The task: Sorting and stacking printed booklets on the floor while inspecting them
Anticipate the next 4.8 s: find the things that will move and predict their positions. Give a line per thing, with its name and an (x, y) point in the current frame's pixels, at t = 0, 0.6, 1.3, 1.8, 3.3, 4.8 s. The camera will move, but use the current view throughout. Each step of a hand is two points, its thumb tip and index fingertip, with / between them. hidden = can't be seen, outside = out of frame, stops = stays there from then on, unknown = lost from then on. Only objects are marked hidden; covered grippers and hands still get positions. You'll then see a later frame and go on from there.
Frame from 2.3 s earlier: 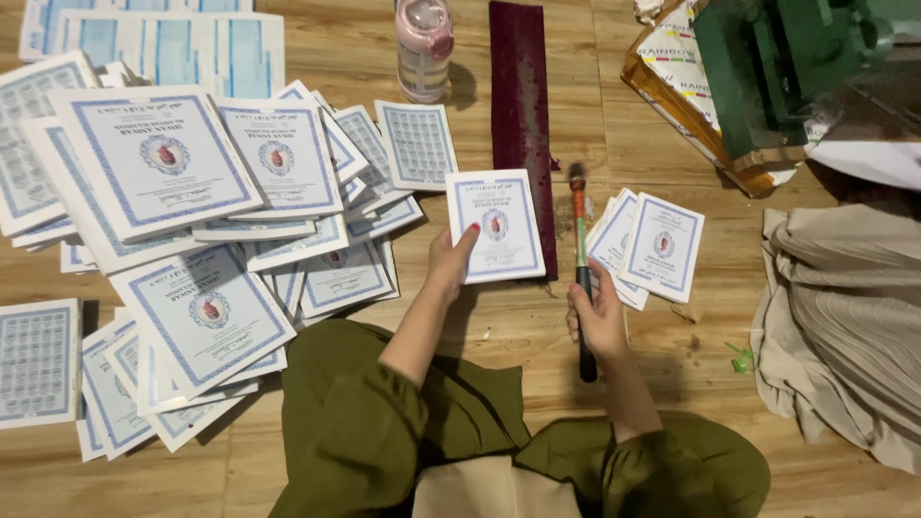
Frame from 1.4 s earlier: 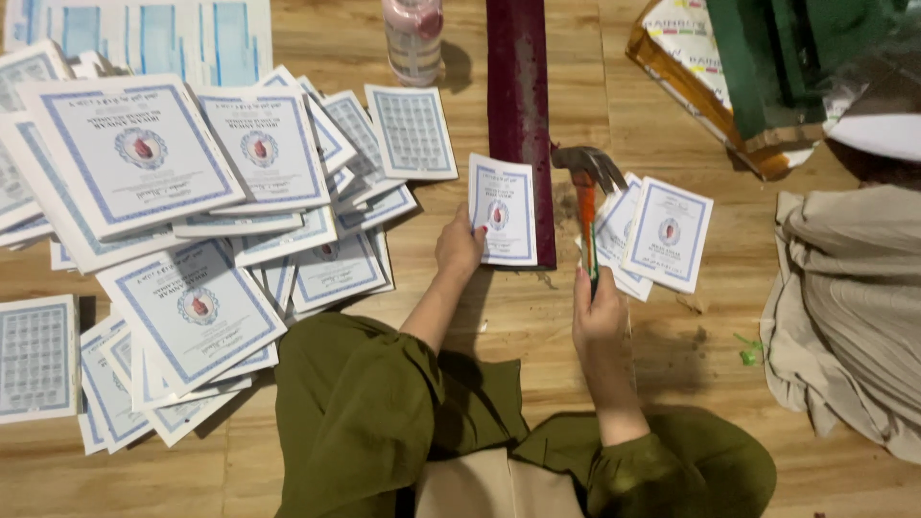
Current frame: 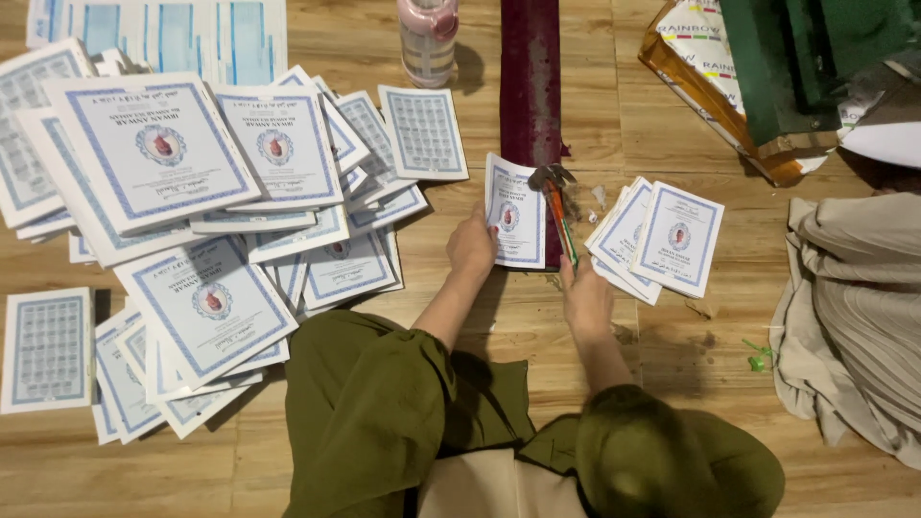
claw hammer with orange and black handle: (566, 242) (571, 272) (569, 273) (579, 273) (575, 334) (565, 249)
white booklet with blue border: (514, 213) (514, 210) (512, 196) (510, 196) (517, 235) (642, 174)
left hand: (492, 229)/(481, 208) (492, 226)/(481, 205) (494, 214)/(483, 196) (491, 213)/(482, 195) (493, 270)/(488, 246) (607, 236)/(625, 196)
right hand: (560, 260)/(570, 276) (567, 296)/(576, 311) (565, 299)/(572, 313) (576, 305)/(576, 321) (555, 303)/(553, 281) (589, 313)/(603, 275)

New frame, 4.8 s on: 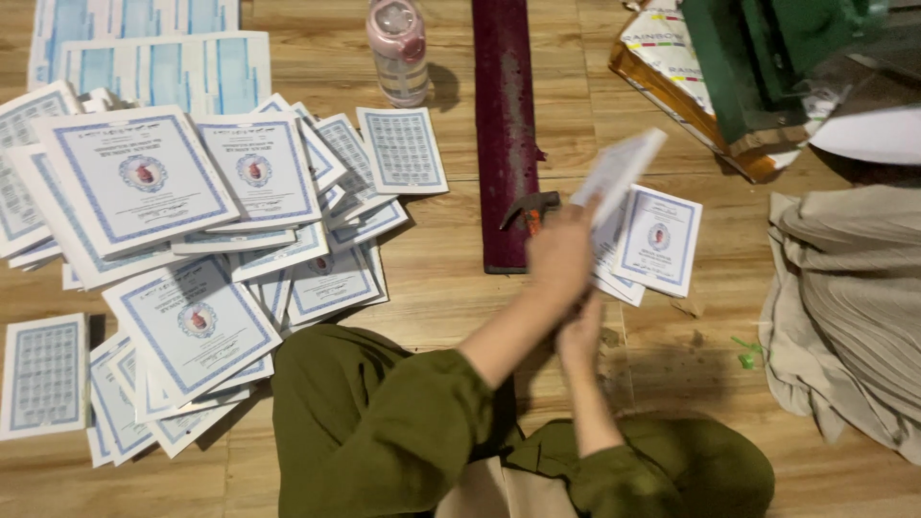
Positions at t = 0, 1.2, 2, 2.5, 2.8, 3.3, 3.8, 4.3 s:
claw hammer with orange and black handle: (544, 252) (536, 271) (543, 266) (545, 264) (565, 286) (554, 277) (549, 270) (541, 277)
white booklet with blue border: (616, 176) (620, 243) stops
white booklet with blue border: (401, 150) (470, 185) (498, 283) (476, 214) (488, 191) (484, 210) stops
left hand: (581, 236)/(596, 197) (451, 172)/(456, 153) (474, 260)/(473, 246) (468, 231)/(457, 221) (480, 207)/(470, 196) (474, 226)/(455, 207) stops
right hand: (571, 313)/(581, 275) (531, 244)/(571, 199) (543, 338)/(546, 299) (532, 300)/(558, 271) (548, 301)/(555, 288) (539, 294)/(548, 305) (544, 288)/(547, 301) (529, 300)/(541, 306)

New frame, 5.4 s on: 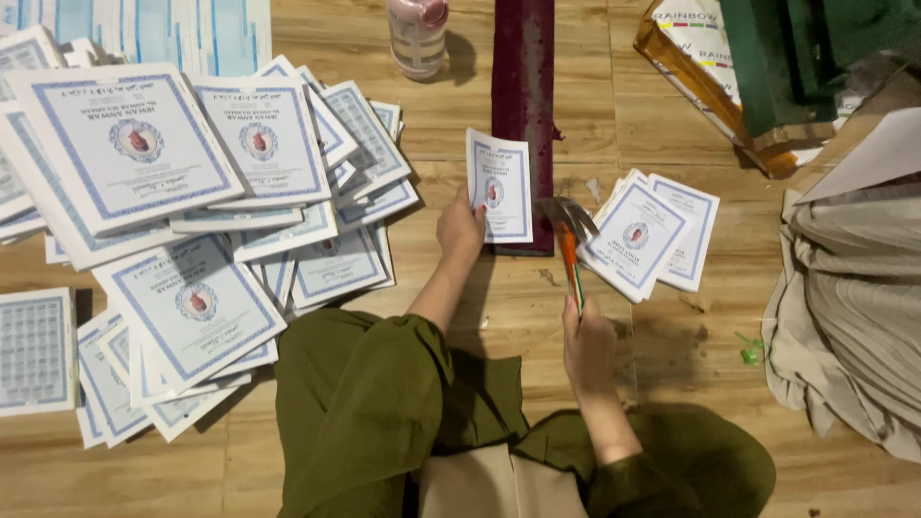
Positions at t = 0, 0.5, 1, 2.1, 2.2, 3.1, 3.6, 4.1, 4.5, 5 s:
claw hammer with orange and black handle: (574, 276) (558, 256) (598, 217) (578, 242) (567, 260) (705, 297) (688, 311) (646, 305) (604, 302) (589, 290)
white booklet with blue border: (498, 189) (497, 196) (499, 198) (500, 204) (501, 204) (649, 227) (621, 247) stops
white booklet with blue border: (132, 141) (132, 141) (132, 141) (132, 141) (132, 141) (132, 141) (126, 147) (490, 185) (511, 223) (506, 222)
left hand: (480, 208)/(468, 186) (481, 213)/(464, 191) (481, 218)/(465, 196) (482, 224)/(467, 201) (483, 223)/(467, 202) (427, 150)/(394, 109) (218, 163)/(191, 139) (531, 202)/(523, 183) (506, 241)/(460, 217) (495, 233)/(470, 230)
right hand: (565, 302)/(570, 319) (547, 271)/(557, 286) (590, 230)/(590, 241) (566, 264)/(572, 274) (555, 281)/(564, 299) (668, 294)/(672, 303) (664, 302)/(666, 309) (623, 307)/(627, 298) (595, 305)/(588, 295) (586, 294)/(570, 297)

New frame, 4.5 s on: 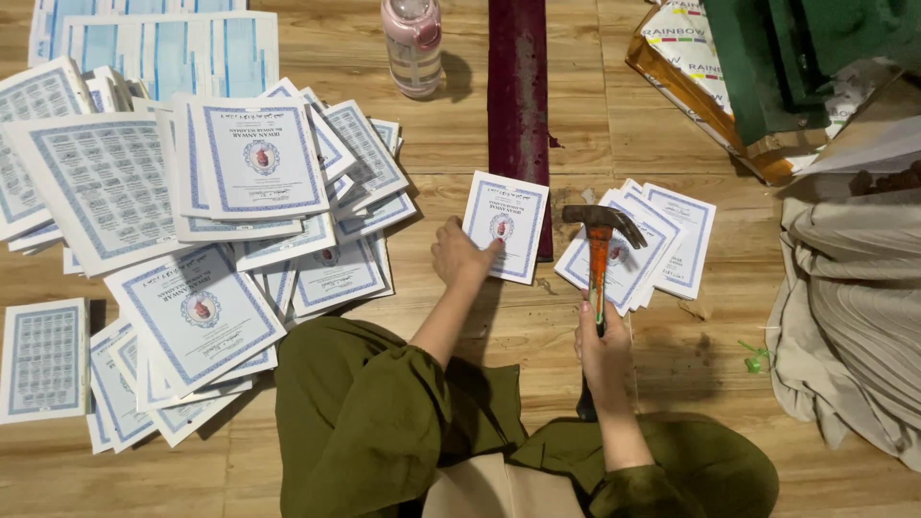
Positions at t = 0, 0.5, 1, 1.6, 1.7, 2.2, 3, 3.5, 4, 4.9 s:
claw hammer with orange and black handle: (596, 302) (580, 291) (561, 265) (569, 261) (553, 264) (556, 290) (571, 267) (579, 220) (567, 225) (586, 283)
white booklet with blue border: (504, 227) (501, 227) (493, 206) (495, 206) (494, 206) (496, 204) (493, 204) (493, 209) (494, 209) (525, 200)
left hand: (500, 246)/(456, 223) (491, 238)/(468, 237) (484, 229)/(472, 219) (490, 230)/(474, 219) (490, 229)/(475, 218) (483, 228)/(469, 219) (480, 228)/(468, 218) (479, 233)/(464, 221) (480, 232)/(467, 220) (515, 229)/(503, 229)
right hand: (587, 306)/(580, 296) (578, 295)/(564, 299) (558, 279)/(554, 291) (555, 284)/(557, 289) (544, 287)/(555, 297) (548, 314)/(556, 323) (557, 286)/(566, 293) (573, 237)/(570, 248) (563, 244)/(572, 254) (586, 289)/(570, 304)

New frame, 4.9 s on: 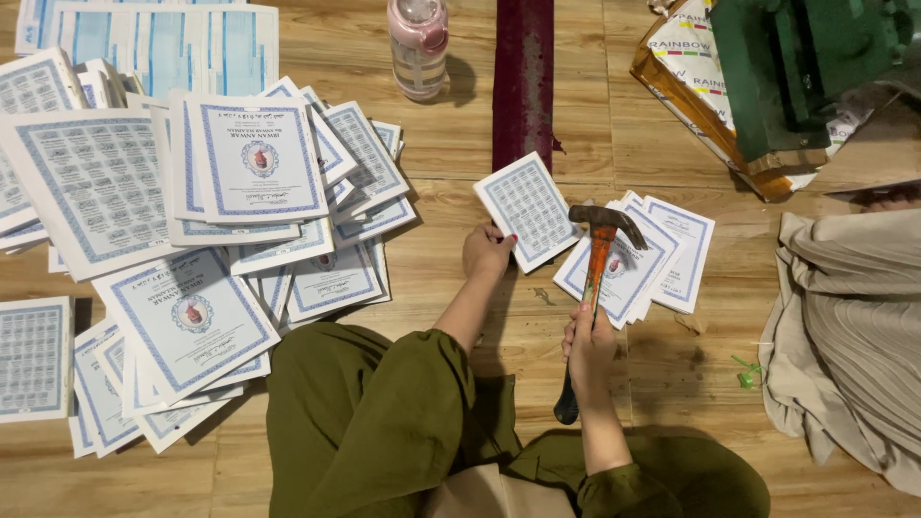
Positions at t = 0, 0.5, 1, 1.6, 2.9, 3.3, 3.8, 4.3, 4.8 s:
claw hammer with orange and black handle: (589, 299) (585, 292) (567, 265) (563, 238) (499, 342) stops
white booklet with blue border: (528, 211) (504, 209) (503, 212) (502, 213) (759, 284) (670, 288) (643, 306) (623, 312) (609, 318)
small stack of blue-bordered booklets: (684, 253) (684, 253) (684, 253) (684, 253) (684, 253) (684, 253) (649, 228) (629, 244) (629, 244)
left hand: (516, 240)/(504, 239) (492, 232)/(471, 213) (485, 236)/(464, 213) (485, 239)/(466, 218) (583, 309)/(578, 281) (584, 275)/(572, 256) (634, 311)/(601, 286) (313, 245)/(268, 155) (270, 211)/(277, 179)
right hand: (587, 305)/(571, 319) (579, 301)/(566, 313) (561, 279)/(567, 292) (551, 255)/(554, 266) (743, 308)/(766, 290) (707, 271)/(724, 289) (616, 278)/(657, 283) (623, 287)/(678, 296) (613, 313)/(656, 306)

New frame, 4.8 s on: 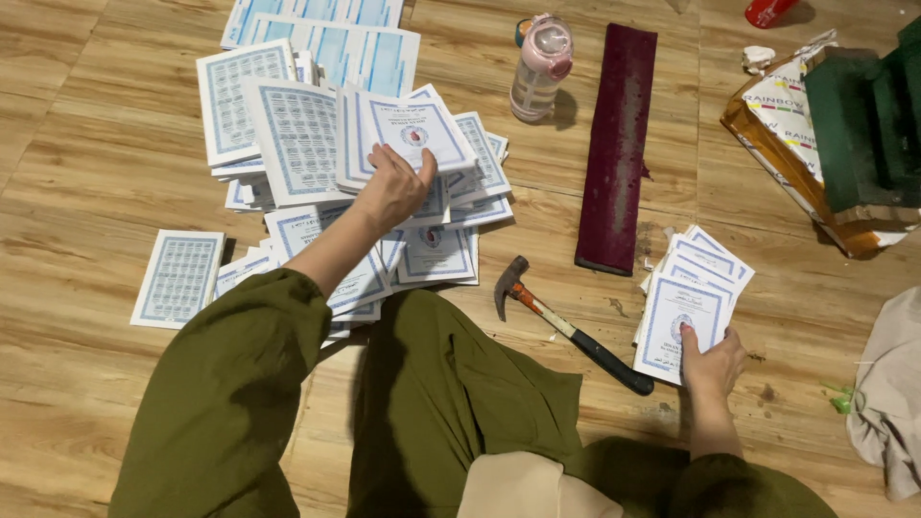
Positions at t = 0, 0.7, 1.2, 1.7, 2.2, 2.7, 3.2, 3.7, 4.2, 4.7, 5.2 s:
white booklet with blue border: (682, 331) (712, 334) stops
white booklet with blue border: (414, 137) (499, 276) (538, 309) (553, 367) (522, 386) (606, 389) (606, 389) (606, 389) (593, 380) (570, 361) (611, 317)
white booklet with blue border: hidden (460, 270) (468, 266) (471, 284) (495, 243) (583, 290) (609, 296) (615, 291) (713, 310) (726, 316) (726, 316)
white booklet with blue border: hidden hidden (560, 358) (560, 358) (560, 358) (560, 358) (581, 342) (593, 333) (600, 327) (581, 318) (586, 310)
left hand: (411, 179)/(424, 153) (566, 320)/(588, 304) (516, 337)/(501, 316) (473, 292)/(436, 258) (460, 237)/(436, 198) (539, 262)/(549, 253) (564, 270)/(575, 262) (572, 268)/(582, 258) (579, 337)/(555, 321) (562, 341)/(552, 340) (564, 278)/(577, 287)
right hand: (685, 328)/(729, 329) (586, 303)/(534, 310) (548, 347)/(550, 338) (589, 354)/(585, 342) (546, 386)/(556, 352) (652, 330)/(651, 314) (630, 342)/(633, 314) (645, 347)/(652, 310) (730, 349)/(733, 368) (591, 367)/(634, 373) (640, 332)/(659, 321)

